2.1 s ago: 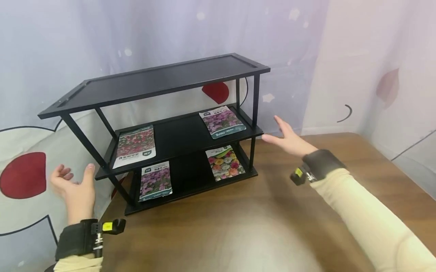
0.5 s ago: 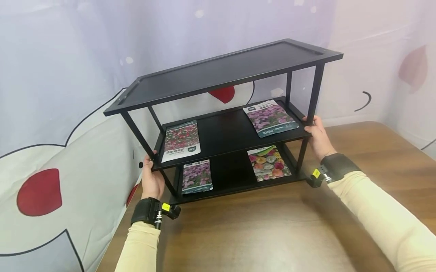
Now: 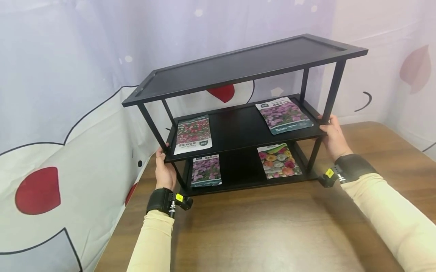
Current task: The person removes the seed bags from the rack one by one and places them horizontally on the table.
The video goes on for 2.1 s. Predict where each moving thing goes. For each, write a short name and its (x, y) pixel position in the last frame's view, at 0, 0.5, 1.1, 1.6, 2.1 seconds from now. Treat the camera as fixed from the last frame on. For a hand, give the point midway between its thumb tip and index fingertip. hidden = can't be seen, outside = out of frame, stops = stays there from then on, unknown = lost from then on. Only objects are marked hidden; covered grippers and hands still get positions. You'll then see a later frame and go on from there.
left hand: (167, 150) (167, 149) (167, 148) (164, 147) (152, 148)
right hand: (324, 121) (325, 119) (325, 119) (326, 117) (342, 102)

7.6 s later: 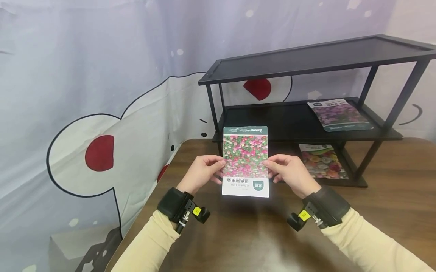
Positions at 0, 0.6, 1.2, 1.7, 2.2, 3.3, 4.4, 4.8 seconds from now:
red and pink flower seed bag: (245, 161) (242, 172) (238, 178) (234, 184) (229, 190) (218, 206) (215, 204) (215, 204)
left hand: (228, 165) (225, 176) (221, 183) (216, 187) (212, 193) (203, 206) stops
right hand: (265, 165) (262, 175) (258, 183) (253, 188) (249, 194) (239, 210) (235, 207) (234, 207)

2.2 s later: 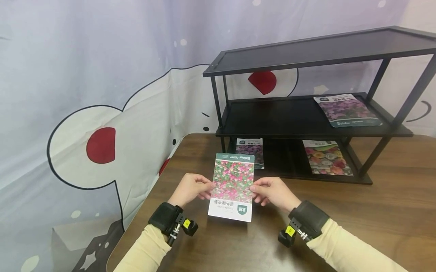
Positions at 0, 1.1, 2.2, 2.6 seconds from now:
red and pink flower seed bag: (232, 186) (221, 201) (217, 199) (217, 199)
left hand: (215, 188) (206, 201) stops
right hand: (252, 190) (242, 205) (237, 203) (237, 203)

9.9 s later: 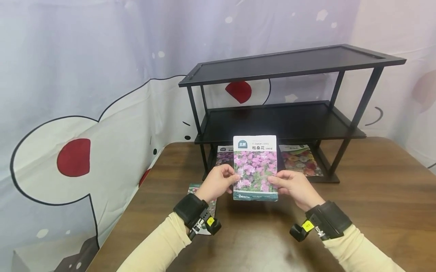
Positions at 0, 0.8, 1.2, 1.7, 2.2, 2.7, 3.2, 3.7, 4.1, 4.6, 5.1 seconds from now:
purple flower seed bag: (255, 168) (247, 177) (246, 180) (244, 185) (241, 190) (237, 202) (236, 207) (235, 209) (235, 209) (236, 213) (236, 213)
left hand: (240, 179) (233, 188) (230, 190) (227, 192) (225, 196) (221, 207) (220, 212) (219, 213) (218, 212) (220, 174) (221, 159)
right hand: (271, 183) (263, 191) (262, 193) (261, 196) (258, 201) (255, 211) (253, 217) (254, 217) (253, 216) (251, 179) (241, 161)

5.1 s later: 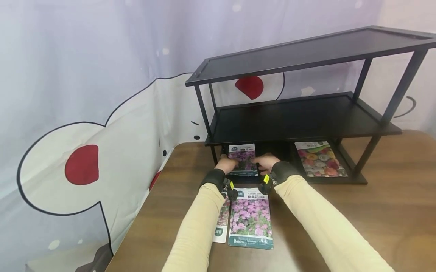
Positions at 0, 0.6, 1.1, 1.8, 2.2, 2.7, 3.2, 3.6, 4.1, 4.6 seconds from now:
purple flower seed bag: (243, 159) (245, 163) (245, 161) (253, 170) (264, 177) (280, 183) (291, 190) (298, 196) (303, 211) (304, 218)
left hand: (233, 159) (234, 162) (234, 163) (241, 180) (251, 189) (263, 195) (270, 199) (274, 205) (277, 218) (274, 221)
right hand: (254, 161) (255, 167) (259, 162) (268, 172) (279, 182) (293, 188) (304, 195) (310, 202) (315, 216) (317, 225)

